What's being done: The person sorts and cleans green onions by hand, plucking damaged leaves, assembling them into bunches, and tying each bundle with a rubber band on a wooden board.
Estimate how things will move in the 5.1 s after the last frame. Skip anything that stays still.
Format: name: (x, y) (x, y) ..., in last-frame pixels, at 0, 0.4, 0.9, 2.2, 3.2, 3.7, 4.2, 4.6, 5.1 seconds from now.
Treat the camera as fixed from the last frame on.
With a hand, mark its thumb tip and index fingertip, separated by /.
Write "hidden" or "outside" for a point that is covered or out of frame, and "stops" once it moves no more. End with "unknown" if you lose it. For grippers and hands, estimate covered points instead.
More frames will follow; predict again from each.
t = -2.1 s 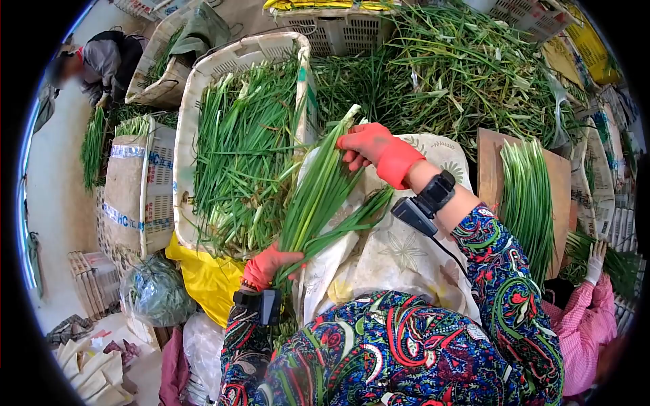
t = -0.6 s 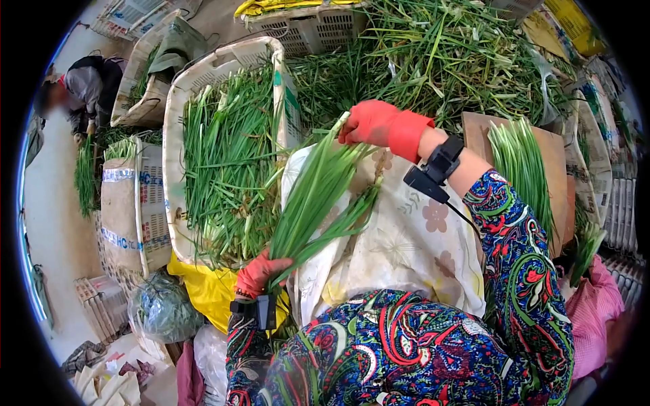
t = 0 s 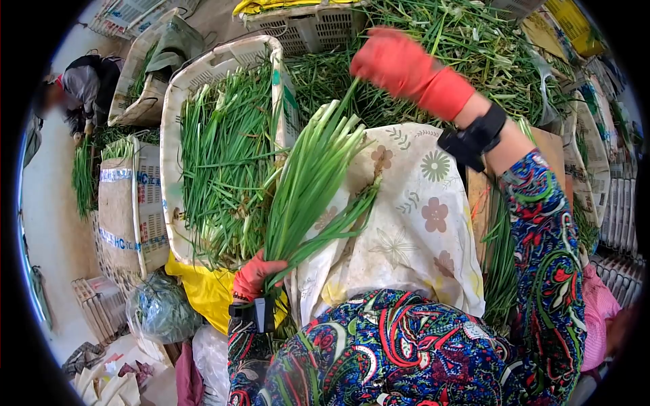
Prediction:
small bunch of green onions: (308, 188) (304, 194) (329, 199) (329, 226) (330, 226) (329, 225) (328, 228) (312, 227) (307, 231)
left hand: (283, 264)/(287, 252) (282, 271)/(284, 262) (293, 264)/(280, 234) (326, 266)/(329, 245) (333, 275)/(329, 240) (315, 278)/(323, 254) (323, 280)/(323, 249) (308, 267)/(307, 241) (302, 265)/(309, 246)
right hand: (368, 69)/(356, 67) (460, 44)/(458, 52) (368, 128)/(334, 131) (361, 195)/(346, 159) (340, 153)/(333, 149) (372, 149)/(336, 102) (407, 32)/(400, 32) (352, 172)/(348, 160) (339, 185)/(320, 180)

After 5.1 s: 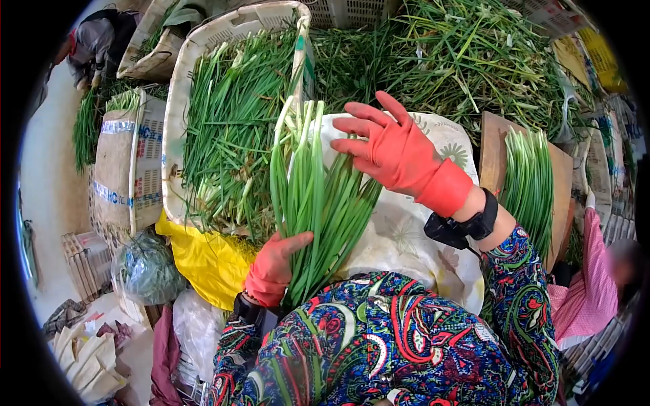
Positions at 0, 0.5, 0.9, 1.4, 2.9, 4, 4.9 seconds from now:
small bunch of green onions: (317, 201) (322, 205) (336, 203) (328, 199) (337, 196) (350, 200) (330, 189)
left hand: (307, 236)/(315, 217) (306, 236)/(321, 220) (332, 258)/(329, 210) (309, 247)/(318, 216) (323, 251)/(324, 211) (344, 250)/(343, 212) (316, 245)/(328, 230)
right hand: (359, 156)/(341, 148) (364, 161)/(359, 158) (363, 147)/(358, 142) (507, 26)/(507, 23) (382, 128)/(358, 121) (383, 139)/(361, 126) (507, 44)/(491, 65)

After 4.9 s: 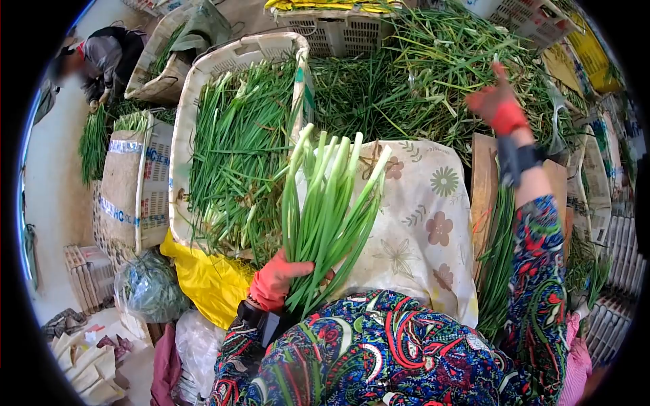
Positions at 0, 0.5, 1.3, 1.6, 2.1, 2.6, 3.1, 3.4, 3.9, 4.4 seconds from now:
small bunch of green onions: (327, 215) (344, 216) (328, 231) (333, 236) (352, 215) (423, 39) (322, 194) (314, 176) (309, 164) (307, 168)
left hand: (315, 266)/(325, 252) (332, 253)/(324, 209) (317, 186)/(317, 178) (311, 187)/(311, 179) (302, 177)/(311, 177) (222, 192)/(207, 172) (304, 235)/(319, 240) (311, 241)/(327, 238) (327, 234)/(329, 215) (313, 235)/(314, 233)
right hand: (491, 64)/(478, 87) (347, 149)/(341, 130) (319, 177)/(311, 157) (324, 178)/(319, 173) (389, 128)/(382, 97) unknown

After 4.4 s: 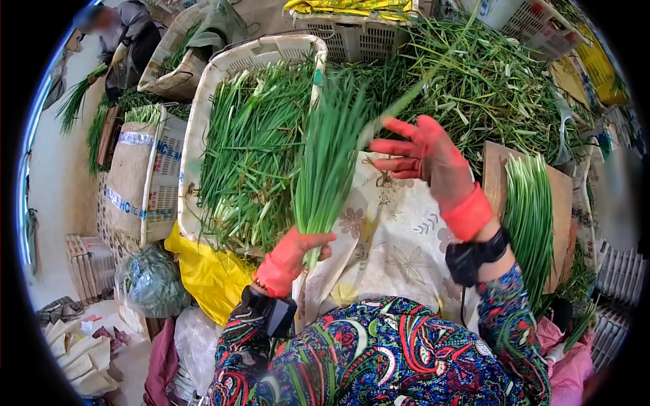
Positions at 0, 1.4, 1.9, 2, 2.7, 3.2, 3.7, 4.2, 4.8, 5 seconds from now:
small bunch of green onions: (327, 167) (581, 236) (556, 234) (551, 239) hidden hidden hidden hidden hidden hidden
large bundle of green onions: (528, 218) (528, 218) (528, 218) (575, 264) (562, 236) (570, 240) (569, 243) (575, 259) (576, 269) (580, 273)
red rubber band: hidden hidden (565, 233) (565, 233) (563, 238) (561, 242) (569, 216) (568, 223) (546, 244) (563, 235)
left hand: (330, 236)/(331, 235) (458, 131)/(490, 111) (531, 208)/(572, 203) (525, 210)/(559, 216) (543, 220)/(557, 229) (539, 218)/(554, 227) (539, 219)/(555, 223) (543, 221)/(563, 227) (523, 226)/(529, 227) (550, 226)/(552, 224)
right hand: (422, 121)/(387, 125) (579, 275)/(593, 260) (535, 237)/(558, 225) (531, 239)/(553, 227) (541, 222)/(539, 217) (562, 245)/(553, 256) (557, 221)/(554, 227) (555, 225)/(555, 224) stops

